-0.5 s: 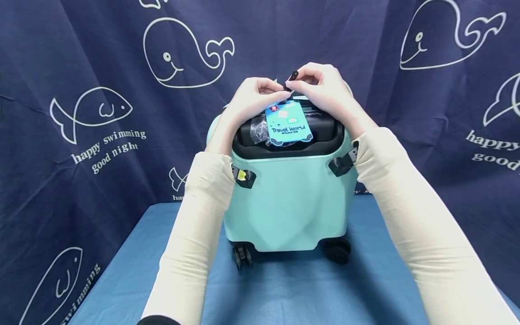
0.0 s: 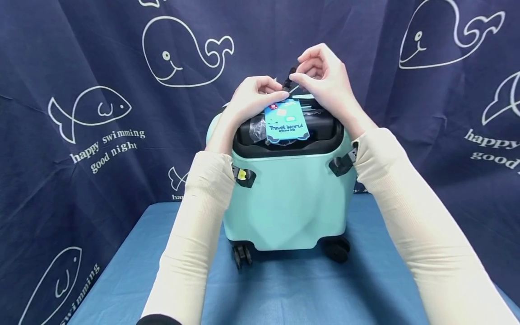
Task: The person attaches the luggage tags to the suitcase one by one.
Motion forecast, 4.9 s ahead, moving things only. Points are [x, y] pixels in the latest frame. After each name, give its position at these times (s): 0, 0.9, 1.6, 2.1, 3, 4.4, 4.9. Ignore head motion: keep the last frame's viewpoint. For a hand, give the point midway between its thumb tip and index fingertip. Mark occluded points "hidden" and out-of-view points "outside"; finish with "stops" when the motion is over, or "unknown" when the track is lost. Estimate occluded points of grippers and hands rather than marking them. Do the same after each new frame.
right hand: [299, 70] [295, 76] [296, 79] [294, 83] stops

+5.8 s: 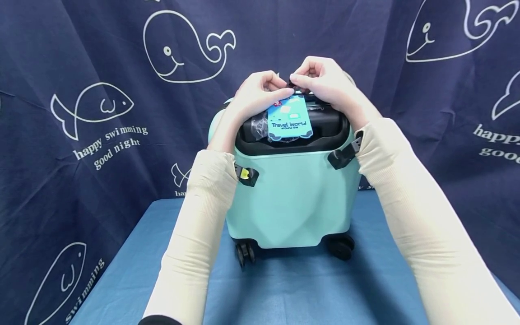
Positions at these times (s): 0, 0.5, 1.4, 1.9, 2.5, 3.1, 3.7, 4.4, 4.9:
left hand: [293, 90] [294, 89] [293, 90] [292, 91] [292, 91] [277, 74] [290, 129] [281, 125] [282, 126]

